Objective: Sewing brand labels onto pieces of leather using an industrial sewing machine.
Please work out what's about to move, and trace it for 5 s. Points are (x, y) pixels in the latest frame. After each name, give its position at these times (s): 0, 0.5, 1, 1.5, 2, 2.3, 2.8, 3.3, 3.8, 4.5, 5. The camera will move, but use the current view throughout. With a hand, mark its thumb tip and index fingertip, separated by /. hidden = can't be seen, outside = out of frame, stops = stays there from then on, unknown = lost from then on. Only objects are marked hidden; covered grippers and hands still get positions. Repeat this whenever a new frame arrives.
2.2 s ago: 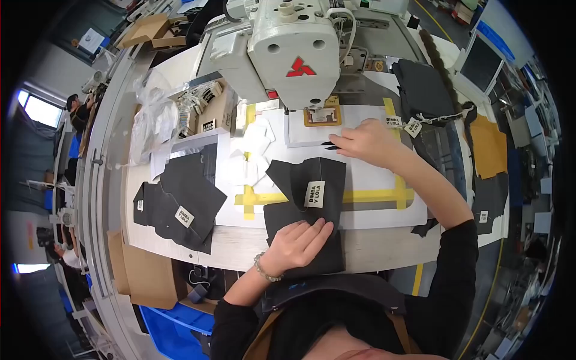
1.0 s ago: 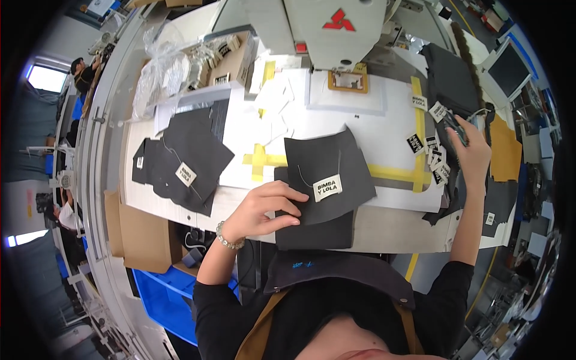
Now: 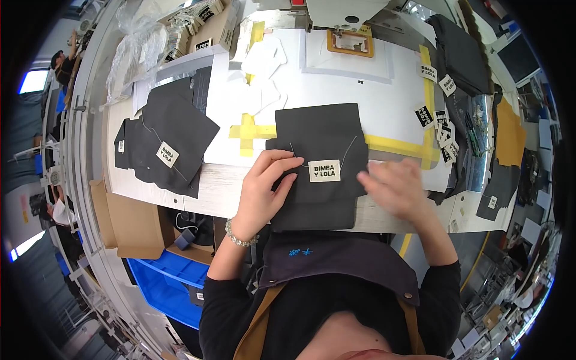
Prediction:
black leather piece with sewn label: (321, 156) (322, 155) (323, 152) (325, 150) (345, 126) (365, 106) (365, 105) (367, 99) stops
left hand: (292, 176)/(300, 160) (290, 182)/(311, 167) (305, 178)/(316, 158) (327, 168)/(327, 162) (337, 134)/(341, 132) (356, 113)/(368, 101) (358, 115)/(363, 112) (364, 115)/(364, 107) (363, 122)/(367, 109) (363, 121)/(369, 109) (359, 124)/(365, 122)
right hand: (376, 182)/(364, 173) (352, 195)/(342, 184) (352, 193)/(341, 184) (363, 157)/(362, 131) (376, 120)/(375, 100) (402, 107)/(399, 89) (382, 121)/(376, 102) (385, 115)/(378, 96) (389, 141)/(381, 131) (386, 149)/(375, 131) (383, 150)/(376, 130)

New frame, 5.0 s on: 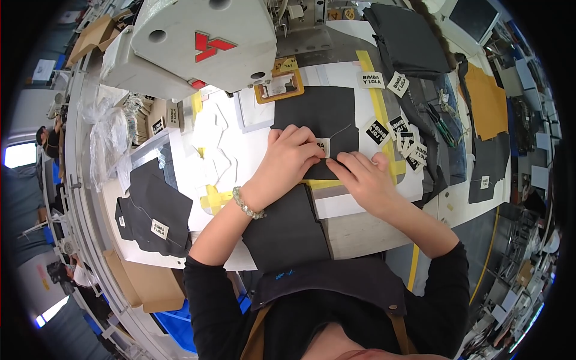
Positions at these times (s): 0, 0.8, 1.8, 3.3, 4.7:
left hand: (314, 161)/(318, 158) (314, 158)/(322, 153) (304, 169)/(320, 162) (298, 167)/(305, 157) (293, 163)/(303, 154)
right hand: (346, 176)/(332, 161) (347, 175)/(331, 158) (348, 167)/(333, 147) (341, 185)/(335, 162) (350, 177)/(342, 174)

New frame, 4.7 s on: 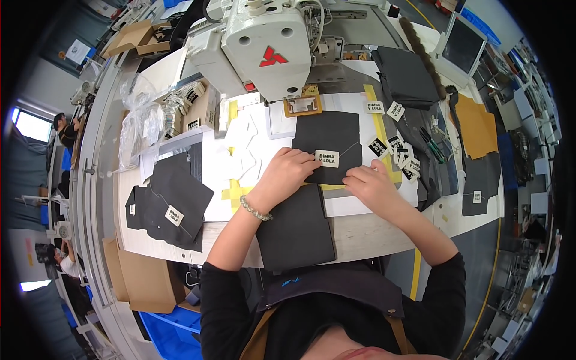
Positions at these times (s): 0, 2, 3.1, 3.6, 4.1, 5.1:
black leather piece with sewn label: (328, 147) (175, 200) stops
thin white backing patch: hidden hidden (221, 163) (228, 162) (199, 143) (310, 134)
left hand: (307, 171)/(317, 164) (182, 321)/(162, 327) (215, 162)/(209, 149) (222, 163)/(217, 154) (198, 152)/(194, 147) (308, 154)/(316, 146)
right hand: (355, 187)/(348, 184) (371, 156)/(369, 151) (371, 167)/(368, 163) (369, 168)/(366, 164) (372, 167)/(369, 162) (332, 138)/(328, 134)

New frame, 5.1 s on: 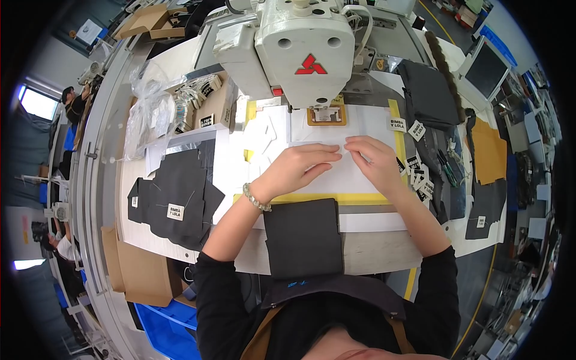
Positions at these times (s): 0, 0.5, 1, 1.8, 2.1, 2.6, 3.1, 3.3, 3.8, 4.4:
thin white backing patch: (331, 146) (328, 139) (325, 133) (325, 116) hidden hidden hidden hidden (327, 114) (327, 114)
left hand: (326, 166)/(335, 159) (329, 158)/(336, 143) (331, 161)/(325, 149) (339, 160)/(334, 131) (347, 159)/(336, 122) (347, 158)/(335, 121) (350, 163)/(335, 121) (341, 155)/(332, 122) (314, 214)/(319, 198) (314, 213)/(316, 197)
right hand: (352, 151)/(349, 147) (344, 148)/(343, 138) (340, 154)/(339, 138) (337, 156)/(334, 134) (337, 156)/(334, 135) (337, 157)/(333, 137) (337, 156)/(333, 139) (340, 158)/(335, 140) (348, 220)/(341, 208) (346, 223)/(338, 213)

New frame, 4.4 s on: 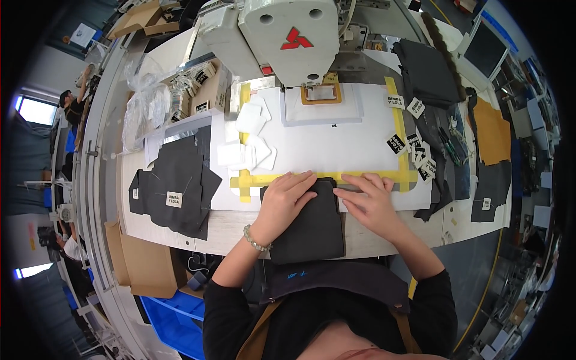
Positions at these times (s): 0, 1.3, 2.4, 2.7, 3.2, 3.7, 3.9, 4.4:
plain black leather piece: (307, 220) (374, 122) (323, 100) stops
left hand: (313, 194)/(314, 177) (365, 166)/(378, 124) (296, 125)/(302, 115) (301, 130)/(302, 117) (298, 137)/(291, 118) (296, 136)/(286, 117) (302, 142)/(299, 120) (304, 143)/(300, 121)
right hand: (346, 203)/(338, 193) (384, 139)/(396, 102) (354, 123)/(344, 109) (351, 125)/(343, 113) (351, 127)/(342, 114) (360, 131)/(358, 117) (358, 137)/(355, 123) (353, 121)/(352, 99)

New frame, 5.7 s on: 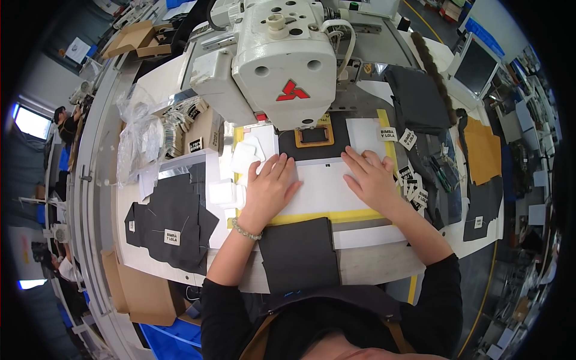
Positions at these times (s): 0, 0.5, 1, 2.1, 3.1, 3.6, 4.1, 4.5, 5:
cream Bimba y Lola label: (388, 134) (388, 134) (386, 133) (314, 137) stops
left hand: (297, 181)/(290, 160) (294, 180)/(289, 160) (292, 176)/(289, 160) (305, 154)/(306, 145) (320, 169)/(311, 142) (322, 169)/(311, 138) (322, 167)/(311, 138) (311, 160)/(297, 131) (312, 162)/(289, 129)

